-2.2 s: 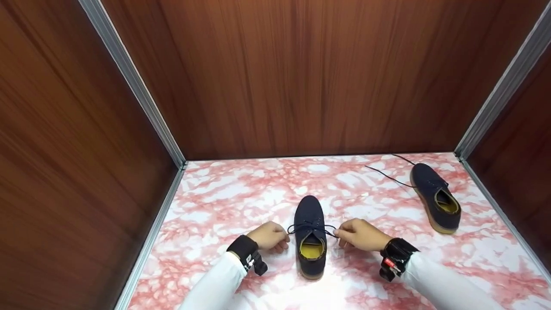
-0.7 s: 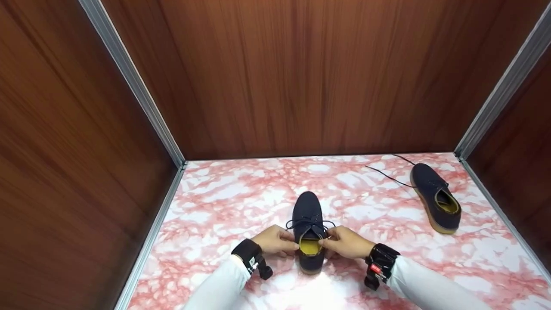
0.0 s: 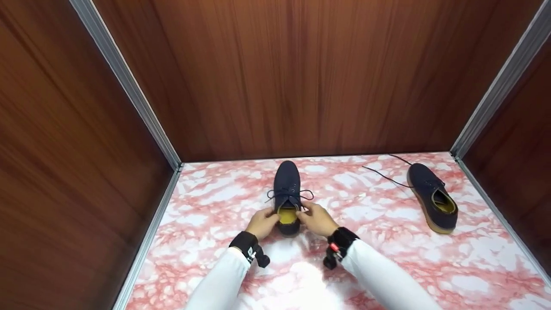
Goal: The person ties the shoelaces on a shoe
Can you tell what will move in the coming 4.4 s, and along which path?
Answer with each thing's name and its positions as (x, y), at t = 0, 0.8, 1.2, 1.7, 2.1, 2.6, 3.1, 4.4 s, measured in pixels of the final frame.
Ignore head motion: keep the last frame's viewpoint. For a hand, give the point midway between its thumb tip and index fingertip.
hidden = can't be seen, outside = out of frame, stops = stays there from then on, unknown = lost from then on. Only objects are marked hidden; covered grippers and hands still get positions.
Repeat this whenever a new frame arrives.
navy shoe with yellow lining: (288, 196) (277, 192) (277, 188) stops
left hand: (286, 210) (274, 194) (273, 190) (270, 192) (274, 190) (292, 196) (302, 204) (296, 207)
right hand: (301, 204) (293, 198) (292, 197) (303, 197) (327, 192) (383, 178) (435, 178) (447, 204)

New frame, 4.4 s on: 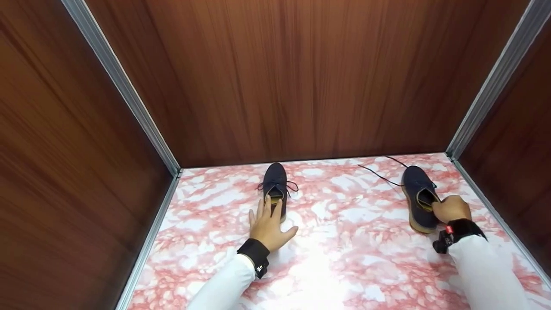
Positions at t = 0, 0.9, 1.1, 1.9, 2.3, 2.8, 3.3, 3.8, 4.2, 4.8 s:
navy shoe with yellow lining: (422, 198) (365, 204) (349, 211) (336, 226) (330, 230) (322, 235) (319, 239) stops
dark shoelace: (413, 185) (375, 195) (357, 201) (339, 218) (330, 220) (325, 227) (322, 228) (320, 226) stops
left hand: (293, 210) (296, 212) (297, 212) (302, 217) (306, 219) (316, 230) (314, 230) (312, 226) (310, 226) (309, 229)
right hand: (442, 204) (385, 208) (370, 213) (355, 229) (345, 230) (335, 235) (331, 240) (340, 226) stops

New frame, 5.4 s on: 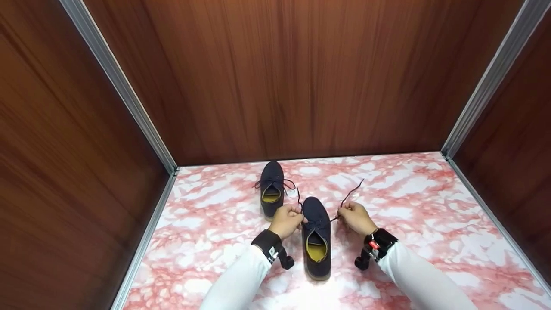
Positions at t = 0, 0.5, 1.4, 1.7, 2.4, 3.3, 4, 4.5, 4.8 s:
dark shoelace: (319, 224) (321, 222) (327, 216) (327, 216) (328, 215) (327, 212) (322, 203) (314, 213) (315, 216)
left hand: (306, 213) (310, 209) (316, 205) (318, 206) (322, 204) (327, 212) (328, 214) (319, 212) (318, 212)
right hand: (343, 208) (345, 197) (345, 191) (345, 190) (344, 189) (338, 188) (323, 185) (334, 197) (332, 211)

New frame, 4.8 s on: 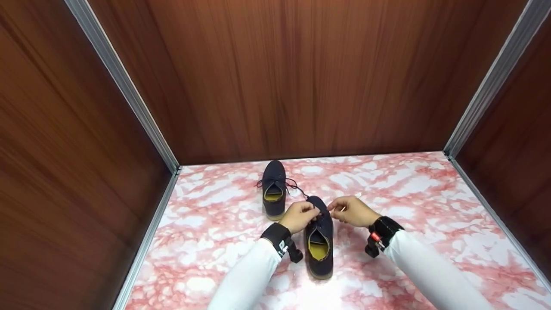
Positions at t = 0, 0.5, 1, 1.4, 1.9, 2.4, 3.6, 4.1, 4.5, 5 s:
dark shoelace: (318, 214) (318, 215) (321, 213) (323, 208) (327, 205) (330, 203) (328, 204) (326, 203) (325, 204) (320, 214)
right hand: (334, 210) (324, 213) (332, 208) (340, 203) (349, 200) (353, 204) (344, 203) (339, 203) (337, 206) (329, 216)

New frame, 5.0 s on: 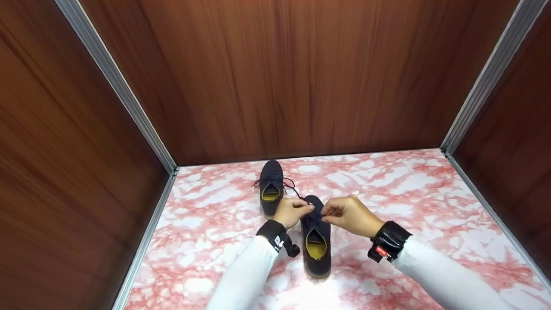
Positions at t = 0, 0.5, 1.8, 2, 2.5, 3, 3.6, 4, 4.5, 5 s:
left hand: (316, 205) (315, 207) (312, 214) stops
right hand: (326, 215) (324, 222) (321, 222) (320, 223) (328, 217) (334, 199) (330, 206) (325, 212) stops

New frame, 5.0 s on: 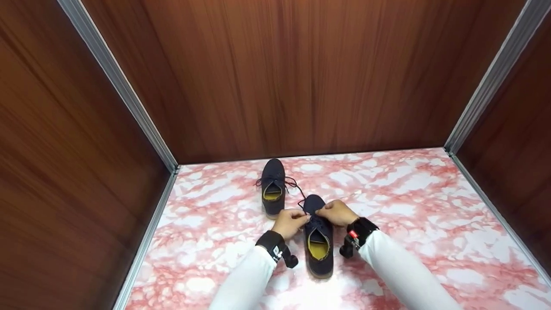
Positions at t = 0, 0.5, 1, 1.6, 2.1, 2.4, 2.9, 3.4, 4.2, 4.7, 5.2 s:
left hand: (314, 216) (315, 216) (315, 215) (320, 207) (321, 203) (321, 195) (314, 186) (309, 186) (311, 197) (307, 201) (304, 206)
right hand: (326, 212) (327, 201) (335, 188) (335, 194) (341, 189) (343, 185) (337, 193) (338, 191) (346, 191) (351, 194) (354, 198)

